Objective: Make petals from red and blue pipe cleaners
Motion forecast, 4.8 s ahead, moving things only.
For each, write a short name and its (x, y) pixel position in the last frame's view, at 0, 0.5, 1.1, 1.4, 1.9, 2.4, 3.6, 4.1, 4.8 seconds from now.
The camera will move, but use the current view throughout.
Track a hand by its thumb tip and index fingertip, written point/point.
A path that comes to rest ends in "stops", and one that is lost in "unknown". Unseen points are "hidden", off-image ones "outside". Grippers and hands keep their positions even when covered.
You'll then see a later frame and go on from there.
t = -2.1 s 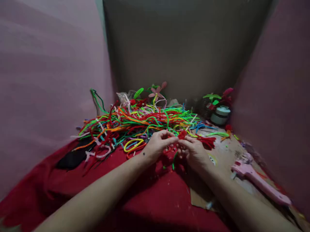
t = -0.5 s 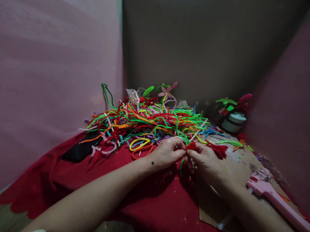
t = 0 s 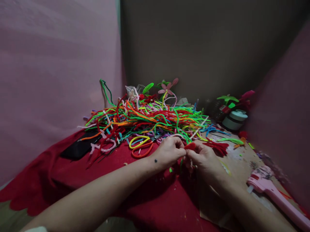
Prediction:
left hand: (227, 153)/(228, 154) (227, 153)/(225, 155) (234, 150)/(229, 151) (233, 148)/(228, 148) (233, 149)/(229, 151) (231, 145)/(227, 148) (234, 143)/(233, 146) (231, 143)/(229, 147) (232, 145)/(232, 152)
right hand: (230, 154)/(231, 153) (232, 144)/(230, 147) (237, 142)/(235, 148) (237, 141)/(235, 147) (234, 145)/(232, 148) (238, 140)/(235, 141) (227, 151)/(231, 163) (227, 155)/(231, 166) (227, 157)/(233, 167)

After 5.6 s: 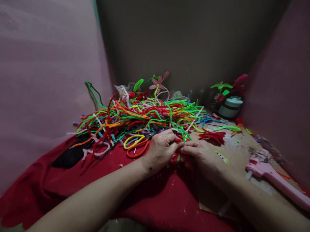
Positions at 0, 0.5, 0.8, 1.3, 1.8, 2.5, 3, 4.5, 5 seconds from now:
red pipe cleaner petal: (180, 144) (184, 136) (187, 136) (189, 134) (190, 132) (186, 135) (185, 138) (190, 142) (195, 134)
left hand: (227, 141)/(227, 147) (228, 142)/(223, 146) (225, 144)/(222, 150) (232, 147)/(230, 146) (233, 146)/(230, 149) (230, 143)/(226, 149) (227, 141)/(225, 145) (224, 148)/(223, 152) (214, 137)/(219, 135)
right hand: (224, 150)/(226, 159) (228, 139)/(228, 141) (227, 141)/(235, 147) (229, 140)/(231, 143) (231, 137)/(233, 139) (231, 134)/(231, 140) (231, 134)/(229, 142) (227, 146)/(230, 151) (229, 141)/(234, 147)

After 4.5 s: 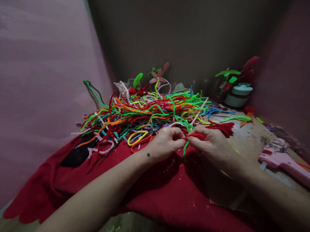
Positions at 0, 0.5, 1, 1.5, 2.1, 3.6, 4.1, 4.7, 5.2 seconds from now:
red pipe cleaner petal: (194, 137) (198, 129) (198, 130) (193, 121) (194, 122) (213, 108) (215, 106) (214, 107) hidden
left hand: (230, 141)/(229, 145) (218, 131)/(223, 128) (234, 140)/(232, 151) (231, 138)/(226, 148) (239, 141)/(235, 147) (255, 120)/(255, 120) (253, 122)/(255, 124) (254, 122)/(256, 124) (246, 121)/(250, 123)
right hand: (233, 139)/(236, 144) (234, 133)/(240, 139) (234, 137)/(235, 139) (234, 131)/(232, 133) (239, 120)/(231, 130) (224, 155)/(232, 162) (223, 155)/(230, 161) (223, 156)/(231, 162) (226, 155)/(232, 164)

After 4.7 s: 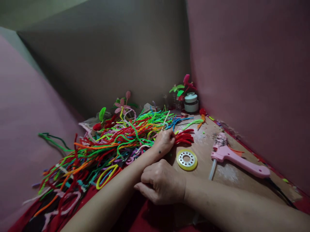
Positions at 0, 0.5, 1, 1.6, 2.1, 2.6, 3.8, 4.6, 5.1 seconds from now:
long red pipe cleaner: hidden hidden hidden (114, 156) (106, 160) (111, 158) (61, 168) (98, 167) (127, 154)
left hand: (217, 137)/(220, 138) (206, 141)/(210, 141) (166, 134)/(167, 131) (167, 148)/(170, 142) (168, 153)/(170, 143) (174, 157)/(175, 146) (178, 155)/(179, 141) (144, 149)/(157, 146) (158, 147)/(164, 146)
right hand: (179, 191)/(192, 192) (182, 189)/(191, 195) (179, 181)/(196, 188) (188, 137)/(190, 143) (171, 129)/(167, 126) (175, 128)/(173, 128) (128, 143)/(126, 142) (178, 134)/(181, 133) (200, 133)/(202, 132)

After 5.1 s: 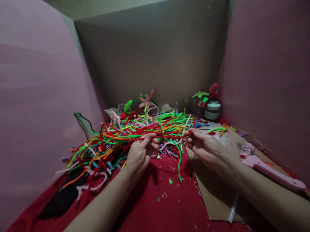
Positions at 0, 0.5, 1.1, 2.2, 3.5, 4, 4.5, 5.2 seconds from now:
long red pipe cleaner: (170, 135) (174, 136) (171, 141) (162, 138) (170, 144) (170, 141) (175, 140) (175, 142)
scissors with yellow and red handles: (101, 186) (101, 186) (101, 186) (101, 186) (101, 186) (134, 164) (153, 166) (164, 166)
left hand: (196, 134)/(199, 136) (181, 129)/(187, 124) (174, 125)/(179, 122) (214, 146)/(216, 149) (206, 144)/(205, 151) (179, 162)/(179, 164) (189, 172)/(190, 171) (191, 171)/(198, 170)
right hand: (236, 129)/(238, 129) (240, 128)/(241, 129) (240, 133)/(248, 135) (232, 142)/(229, 142) (224, 154)/(227, 158) (228, 152)/(228, 153) (227, 153)/(227, 154) (225, 156)/(226, 161)

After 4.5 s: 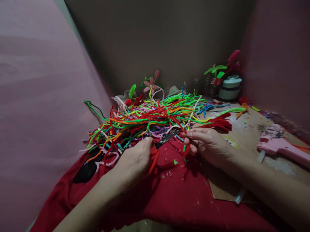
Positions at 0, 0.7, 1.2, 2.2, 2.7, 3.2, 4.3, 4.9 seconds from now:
long red pipe cleaner: (176, 122) (178, 124) (178, 124) (176, 128) (177, 124) (173, 128) (189, 119) (173, 125)
scissors with yellow and red handles: (156, 146) (165, 146) (167, 149) (169, 146) (149, 142) hidden (140, 147) (140, 147)
left hand: (192, 152)/(194, 151) (194, 151)/(202, 151) (198, 155)/(204, 155) (200, 151)/(206, 151) (189, 146)/(190, 145) (207, 118)/(209, 122) (225, 126)/(229, 126) (228, 129)/(230, 133)
right hand: (231, 134)/(231, 136) (229, 138)/(229, 142) (228, 138)/(232, 141) (229, 140)/(231, 142) (233, 130)/(237, 133) (233, 133)/(239, 138) (231, 133)/(228, 129) (226, 136)/(223, 146)

